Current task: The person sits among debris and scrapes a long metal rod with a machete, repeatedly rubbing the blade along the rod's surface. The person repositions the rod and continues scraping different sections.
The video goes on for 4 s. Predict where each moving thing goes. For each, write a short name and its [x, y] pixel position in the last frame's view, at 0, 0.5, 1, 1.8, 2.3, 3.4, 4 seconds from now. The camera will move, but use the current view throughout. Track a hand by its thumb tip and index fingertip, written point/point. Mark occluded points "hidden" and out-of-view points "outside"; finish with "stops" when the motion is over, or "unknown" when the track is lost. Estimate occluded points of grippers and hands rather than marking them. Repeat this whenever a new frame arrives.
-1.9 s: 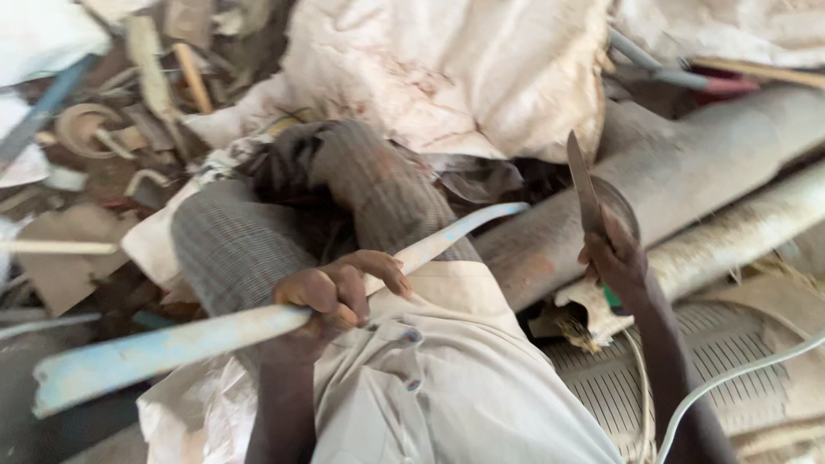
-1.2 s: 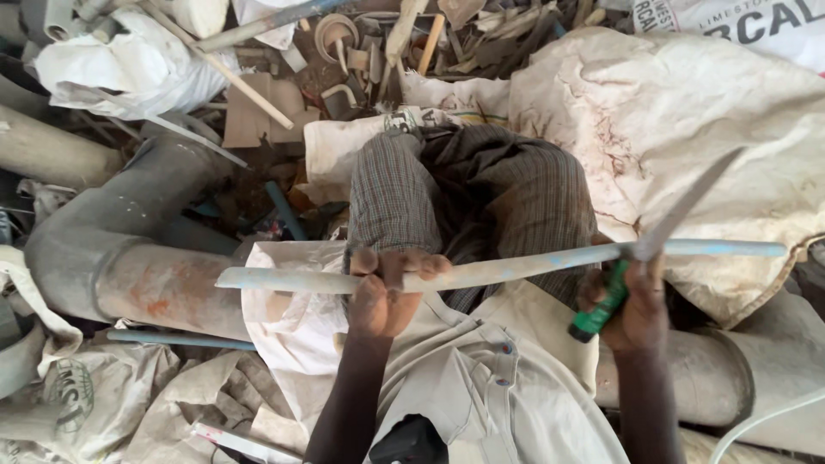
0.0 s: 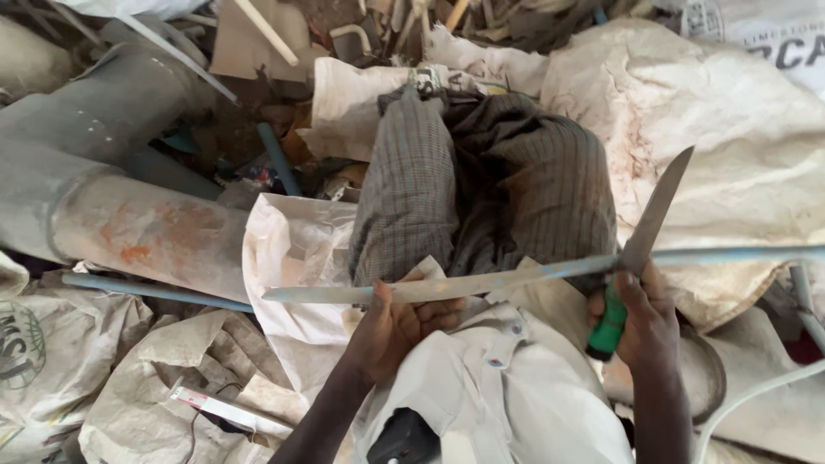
long pale blue rod: [554, 271] [459, 260] [349, 246] [2, 235] [73, 362] [123, 319] [123, 319]
machete knife with green handle: [634, 255] [547, 217] [462, 187] [521, 173] [504, 178] [496, 157] [389, 184]
left hand: [373, 280]/[435, 273] [368, 329]/[398, 327] [356, 311]/[331, 289] [184, 329]/[181, 314] [220, 389]/[225, 381] [260, 343]/[257, 335] [423, 268]/[387, 230]
right hand: [627, 275]/[615, 267] [541, 241]/[534, 229] [460, 214]/[456, 210] [513, 190]/[513, 177] [497, 195]/[492, 180] [501, 183]/[490, 146] [414, 232]/[381, 196]

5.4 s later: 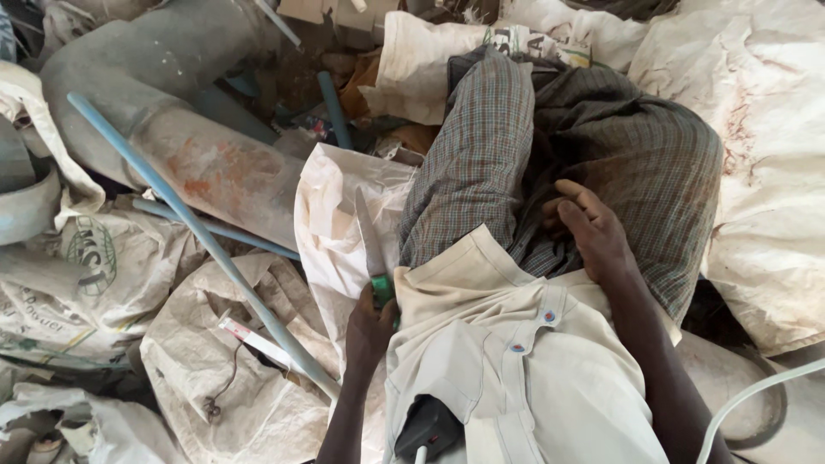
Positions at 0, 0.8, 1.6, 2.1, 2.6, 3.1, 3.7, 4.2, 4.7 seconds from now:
long pale blue rod: [210, 244] [210, 244] [210, 244] [210, 244] [210, 244] [210, 244] [210, 244] [184, 277] [228, 260]
machete knife with green handle: [375, 258] [378, 255] [630, 137] [740, 140] [706, 140] [690, 140] [670, 124] [659, 117] [648, 103]
left hand: [395, 300]/[380, 285] [397, 302]/[379, 283] [574, 222]/[571, 184] [411, 279]/[415, 279] [400, 383]/[407, 382] [415, 363]/[415, 358] [416, 378]/[412, 371] [315, 352]/[341, 347] [282, 295]/[285, 295]
right hand: [565, 205]/[559, 184] [559, 203]/[549, 210] [592, 193]/[546, 168] [689, 167]/[667, 158] [652, 177]/[639, 164] [639, 180]/[628, 161] [623, 169]/[616, 156] [622, 165]/[623, 153] [610, 165]/[610, 146]

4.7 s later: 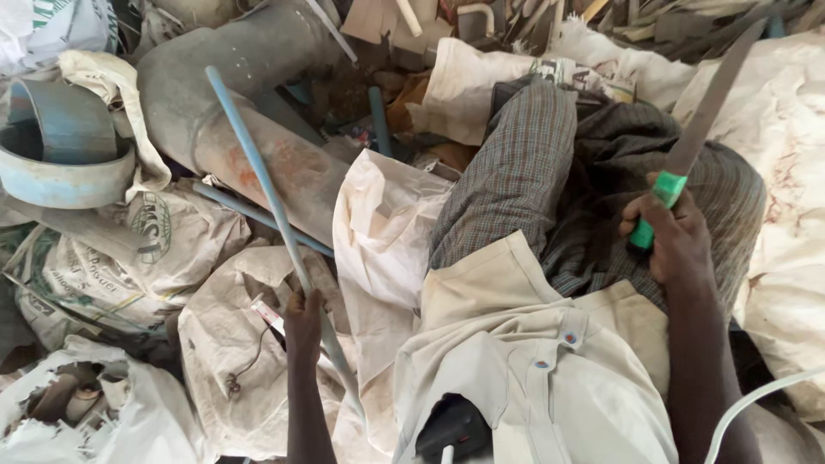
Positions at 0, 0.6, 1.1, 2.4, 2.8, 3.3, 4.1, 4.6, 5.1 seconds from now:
long pale blue rod: [289, 238] [490, 153] [568, 146] [578, 150] [576, 153] [585, 146] [593, 141] [600, 138] [599, 137]
machete knife with green handle: [690, 142] [591, 177] [732, 62] [656, 141] [632, 167] [671, 122] [601, 169] [621, 160] [639, 151]
left hand: [317, 290]/[319, 291] [468, 221]/[474, 210] [540, 202]/[546, 192] [556, 184]/[563, 190] [559, 187]/[559, 197] [562, 187]/[569, 191] [560, 192]/[574, 183] [564, 199]/[574, 191] [568, 190]/[576, 190]
right hand: [648, 197]/[649, 180] [593, 223]/[598, 193] [729, 110]/[754, 72] [670, 173]/[687, 133] [647, 185]/[659, 152] [690, 137]/[697, 111] [625, 198]/[631, 160] [644, 184]/[652, 147] [656, 175]/[662, 140]

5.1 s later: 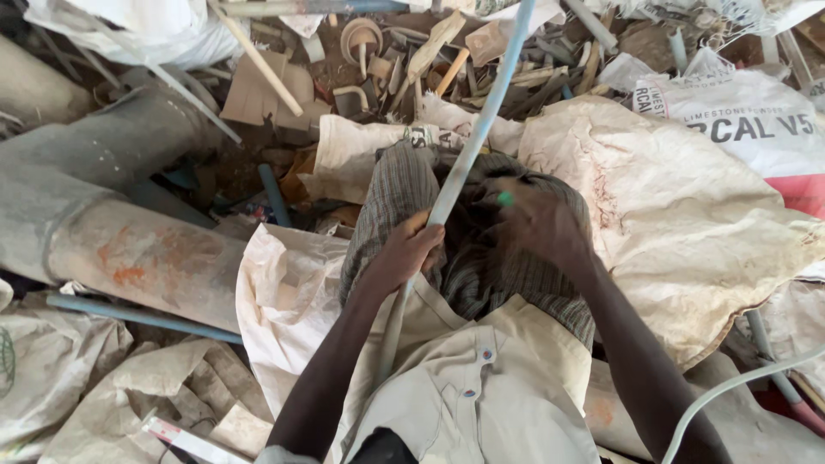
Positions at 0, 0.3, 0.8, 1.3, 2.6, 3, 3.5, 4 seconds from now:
long pale blue rod: [458, 178] [476, 181] [472, 198] [474, 192] stops
machete knife with green handle: [490, 186] [496, 185] [505, 184] [516, 173] [489, 196] [483, 205] [512, 180] [533, 166]
left hand: [443, 226]/[451, 225] [450, 237]/[461, 223] [459, 239]/[466, 229] [457, 239]/[470, 229] [459, 239]/[467, 237] [457, 234]/[467, 217] stops
right hand: [506, 203]/[505, 175] [514, 204]/[516, 181] [522, 198]/[521, 190] [534, 195]/[538, 180] [513, 215]/[514, 192] [515, 225]/[509, 204] [531, 203]/[525, 187] [545, 189]/[552, 171]

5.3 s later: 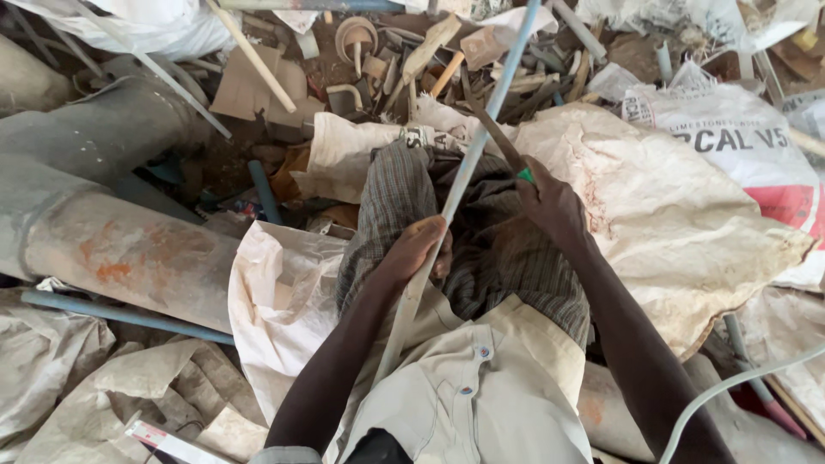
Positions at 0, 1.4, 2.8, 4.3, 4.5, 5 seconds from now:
long pale blue rod: [459, 187] [463, 190] [467, 185] [472, 187] stops
machete knife with green handle: [511, 153] [493, 153] [463, 172] [465, 177] [489, 156] [527, 145]
left hand: [441, 217]/[447, 238] [458, 232]/[461, 235] [462, 231]/[459, 234] [467, 237]/[470, 236] stops
right hand: [520, 181]/[524, 155] [499, 181]/[506, 156] [480, 203]/[485, 174] [482, 204]/[486, 174] [499, 185]/[505, 156] [533, 166]/[532, 144]

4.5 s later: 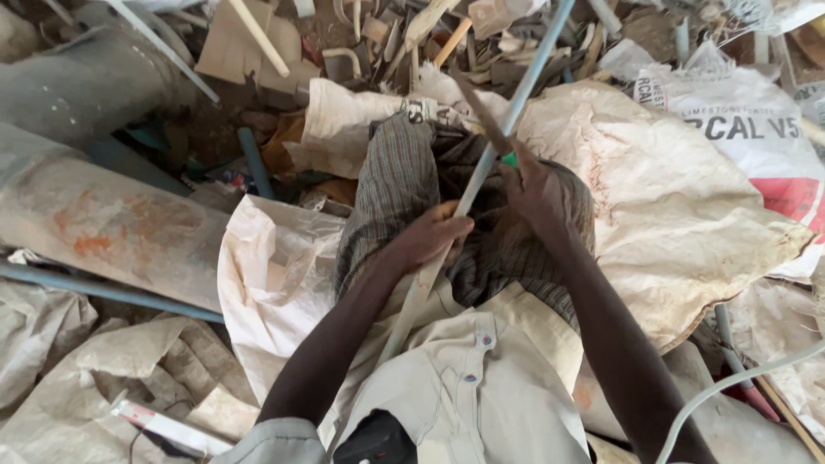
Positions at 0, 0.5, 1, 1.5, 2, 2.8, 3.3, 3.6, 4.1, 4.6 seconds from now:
machete knife with green handle: [496, 137] [536, 128] [553, 109] [558, 112] [566, 122] [540, 132] [544, 131] [537, 132] [552, 122] [570, 99]
right hand: [504, 169]/[513, 138] [540, 151]/[542, 127] [553, 140]/[568, 107] [558, 142]/[573, 113] [563, 153]/[577, 124] [548, 168]/[558, 136] [545, 161]/[558, 128] [546, 164]/[556, 138] [559, 153]/[571, 125] [572, 130]/[585, 103]

